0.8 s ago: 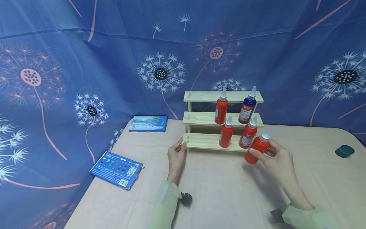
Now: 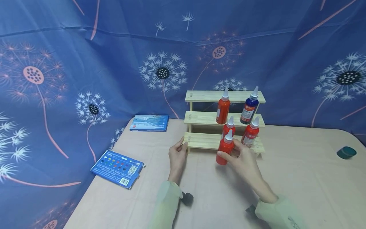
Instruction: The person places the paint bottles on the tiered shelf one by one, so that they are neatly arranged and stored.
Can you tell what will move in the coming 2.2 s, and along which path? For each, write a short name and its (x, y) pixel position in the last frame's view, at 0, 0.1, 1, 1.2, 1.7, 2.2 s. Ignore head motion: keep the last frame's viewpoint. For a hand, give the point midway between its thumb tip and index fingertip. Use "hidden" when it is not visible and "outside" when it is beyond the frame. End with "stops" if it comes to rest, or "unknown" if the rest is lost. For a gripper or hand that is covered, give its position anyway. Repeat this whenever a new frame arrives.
red paint bottle with white nozzle: (225, 149) (223, 148) (208, 137) (206, 134) stops
right hand: (226, 146) (223, 146) (208, 135) (207, 131) stops

